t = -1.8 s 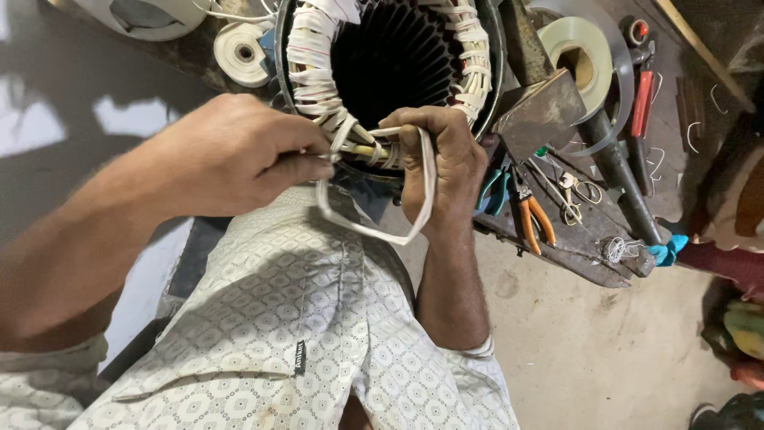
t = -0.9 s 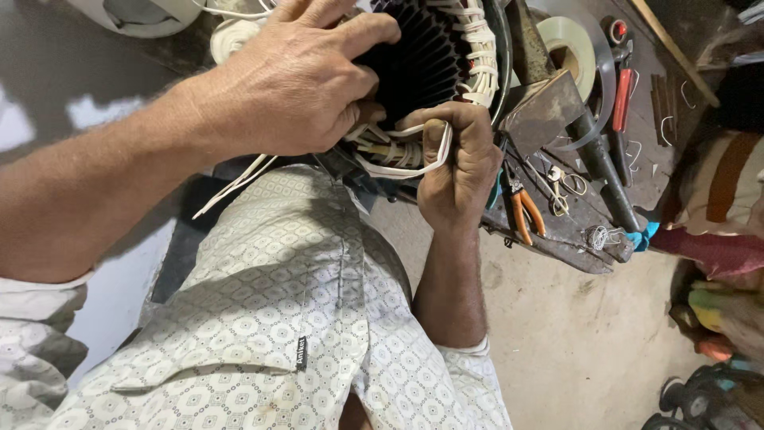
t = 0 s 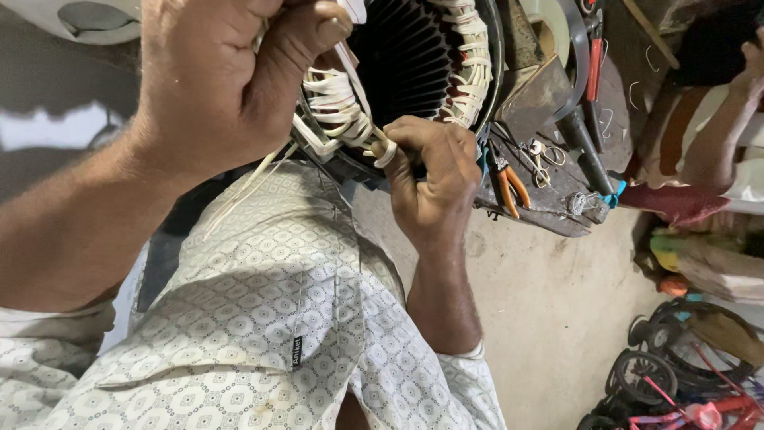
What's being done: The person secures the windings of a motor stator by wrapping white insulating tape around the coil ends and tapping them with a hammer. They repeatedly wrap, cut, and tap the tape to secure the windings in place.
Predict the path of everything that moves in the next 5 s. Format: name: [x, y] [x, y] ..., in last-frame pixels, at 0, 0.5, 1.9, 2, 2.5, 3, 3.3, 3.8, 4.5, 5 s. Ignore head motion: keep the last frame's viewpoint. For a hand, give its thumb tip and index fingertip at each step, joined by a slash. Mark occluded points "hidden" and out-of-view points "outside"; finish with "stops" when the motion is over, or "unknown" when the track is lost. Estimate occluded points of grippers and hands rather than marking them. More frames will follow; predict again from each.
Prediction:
narrow white binding tape strip: [356, 84] [368, 94] [293, 232] [331, 266] [399, 140] [403, 139] [404, 149] [410, 140] [353, 174] [338, 226]
small mallet with red tip: hidden hidden hidden hidden [467, 158] [462, 233] [402, 244] [404, 247] [542, 219] [418, 140]
left hand: [324, 17]/[320, 43] [308, 12]/[301, 35] [330, 183]/[367, 136] [350, 203]/[402, 156] [375, 135]/[377, 134] [379, 105]/[380, 107] [358, 96]/[363, 105] [356, 81]/[363, 94] [369, 250]/[384, 247] [343, 277]/[345, 255]
right hand: [378, 143]/[391, 138] [367, 155]/[384, 140] [330, 193]/[336, 171] [360, 225]/[369, 206] [442, 154]/[460, 136] [446, 254]/[434, 239] [382, 258]/[394, 235] [379, 262]/[394, 242] [492, 273]/[514, 244] [466, 230]/[482, 200]

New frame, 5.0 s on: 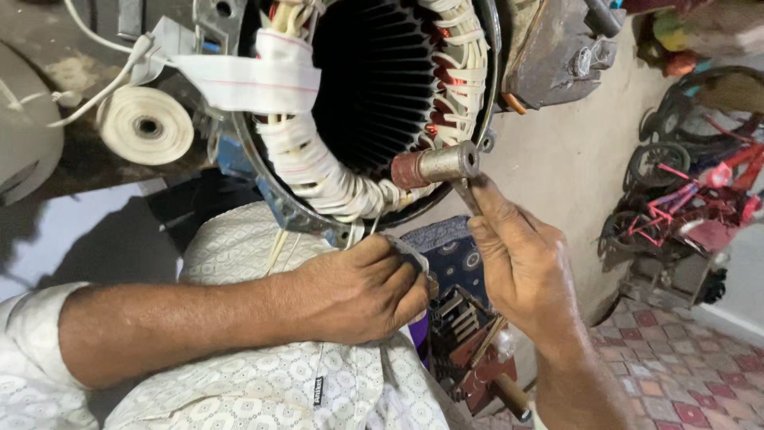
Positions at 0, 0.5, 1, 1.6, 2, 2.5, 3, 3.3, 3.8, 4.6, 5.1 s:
motor stator with taped windings: [372, 86] [372, 86] [372, 86] [372, 86] [372, 86] [372, 86] [372, 86] [365, 71] [383, 51] [431, 49] [431, 49]
narrow white binding tape strip: [370, 232] [389, 319] [385, 317] [387, 261] [372, 227] [312, 129] [228, 72] [326, 112] [326, 112] [326, 112] [326, 97]
small mallet with red tip: [439, 167] [509, 107] [424, 152] [482, 78] [427, 164] [510, 91] [529, 103] stops
thin wire lacing needle: hidden hidden hidden hidden hidden hidden [551, 42] outside outside [508, 43] [473, 125]
left hand: [409, 300]/[402, 281] [389, 331]/[393, 302] [388, 334]/[386, 310] [395, 319]/[392, 301] [407, 313]/[400, 293] [407, 268]/[415, 258] [287, 290]/[290, 273] [266, 138]/[182, 45] [378, 204]/[249, 139] [421, 166]/[402, 150] [428, 161]/[434, 153]
right hand: [513, 228]/[521, 192] [547, 171]/[541, 125] [508, 163]/[506, 105] [492, 165]/[498, 105] [513, 233]/[528, 186] [509, 136]/[530, 117] [540, 41]/[549, 11] outside outside [516, 23]/[527, 17] [463, 151]/[471, 161]

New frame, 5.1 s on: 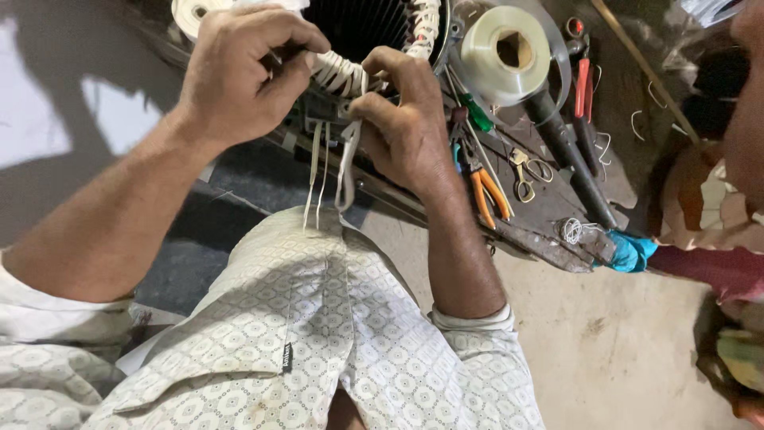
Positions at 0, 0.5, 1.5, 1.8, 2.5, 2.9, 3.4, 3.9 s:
narrow white binding tape strip: [349, 155] [438, 196] [394, 169] [374, 159] [403, 123] [359, 81] [385, 102] [418, 136]
left hand: [307, 55]/[316, 53] [344, 180]/[348, 178] [332, 62]/[324, 59] [334, 64]/[317, 47] [334, 42]/[317, 39] [365, 72]/[338, 55] [330, 91]/[332, 97] [361, 71]/[337, 65]
right hand: [367, 123]/[358, 111] [435, 163]/[446, 159] [448, 166]/[448, 144] [452, 161]/[452, 140] [455, 69]/[469, 33] [386, 71]/[387, 43] [378, 57]/[384, 60] [378, 52]/[383, 62]

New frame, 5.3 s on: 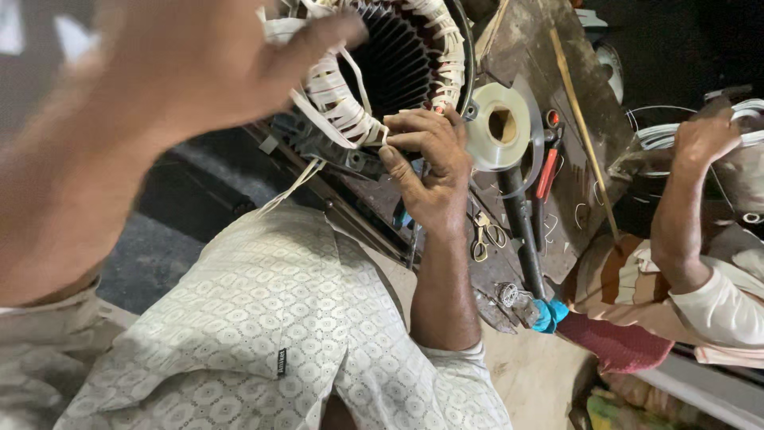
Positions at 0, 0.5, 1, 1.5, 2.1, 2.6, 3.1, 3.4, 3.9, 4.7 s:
narrow white binding tape strip: hidden [374, 94] [351, 139] [344, 104] [330, 62] [328, 43] [350, 97] [341, 164] [347, 185] [348, 256]
small mallet with red tip: [415, 239] [415, 239] [415, 239] [430, 177] [462, 108] [432, 186] [404, 184] [461, 190] [498, 123] [473, 109]
right hand: [378, 152]/[389, 144] [368, 172]/[385, 151] [462, 175]/[466, 175] [428, 193]/[434, 193] [453, 209]/[469, 190] [412, 245]/[429, 232] [398, 245]/[412, 227] [442, 252]/[440, 229] [483, 210]/[482, 187] [488, 175]/[482, 193]

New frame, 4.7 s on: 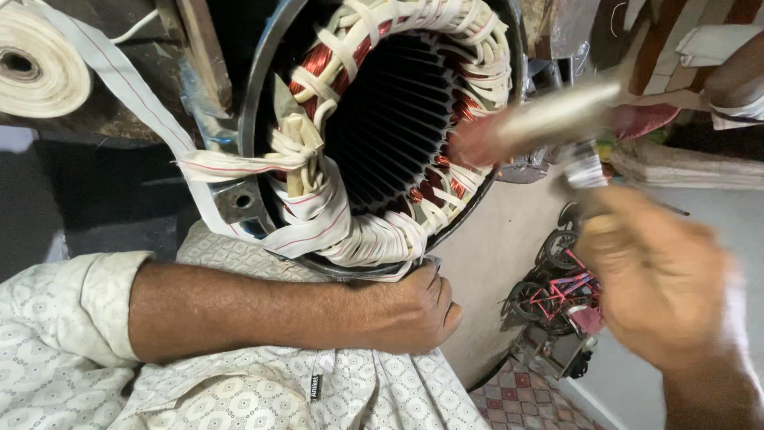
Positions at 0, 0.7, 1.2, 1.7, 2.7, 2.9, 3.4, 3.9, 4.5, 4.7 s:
narrow white binding tape strip: [408, 265] [388, 245] [378, 226] [417, 283] [459, 247] [459, 243] [473, 258] [446, 229] [458, 242] [471, 253]
small mallet with red tip: [543, 125] [446, 148] [544, 94] [429, 75] stops
left hand: [426, 318]/[428, 297] [424, 301]/[424, 284] [454, 300]/[436, 281] [458, 319]/[432, 308] [337, 144]/[320, 144] [335, 139]/[322, 138] [393, 162]/[349, 166] [304, 115]/[289, 109] [356, 160]/[334, 161] [355, 201]/[340, 213]
right hand: [577, 221]/[561, 215] [523, 209]/[507, 192] [542, 181]/[549, 160] [455, 127]/[462, 114] [483, 192]/[429, 149] [475, 188]/[422, 148] [474, 197]/[427, 160] [461, 181]/[422, 152] [467, 190]/[425, 163] [472, 194]/[431, 165]

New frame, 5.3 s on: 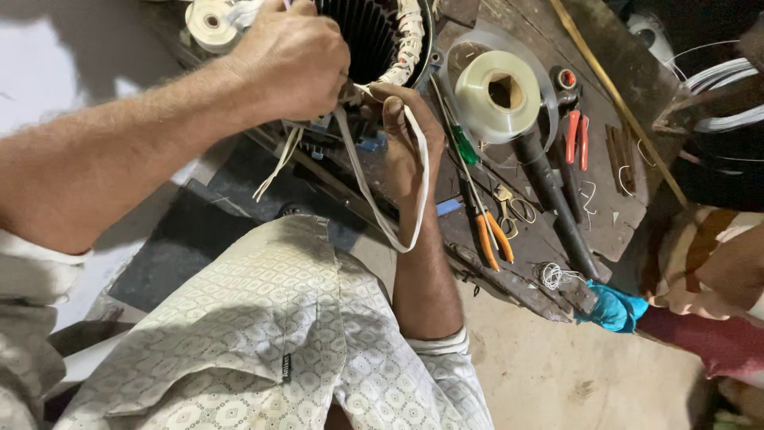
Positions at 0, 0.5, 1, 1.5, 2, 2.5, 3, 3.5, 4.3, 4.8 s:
narrow white binding tape strip: [402, 248] [393, 220] [378, 206] [327, 110] [329, 109] [353, 152] [224, 60] [258, 73] [236, 16] outside
small mallet with red tip: [430, 145] [430, 145] [430, 145] [430, 145] [430, 145] [430, 145] [430, 145] [431, 146] [367, 101] [372, 168]
thin wire lacing needle: [362, 88] hidden hidden hidden hidden hidden [398, 153] [398, 153] hidden hidden
left hand: [324, 83]/[317, 83] [306, 109]/[303, 113] [332, 52]/outside [257, 32]/outside [283, 20]/outside [363, 34]/[352, 25] [217, 13]/[214, 28] [239, 93]/[255, 103] outside/[237, 27] outside/[226, 11]
right hand: [389, 100]/[374, 88] [387, 95]/[370, 87] [373, 68]/[365, 60] [356, 47]/[352, 14] [350, 114]/[382, 44] [350, 132]/[365, 41] [405, 136]/[427, 72] [431, 177]/[441, 174] [374, 167]/[402, 163] [355, 225]/[373, 211]

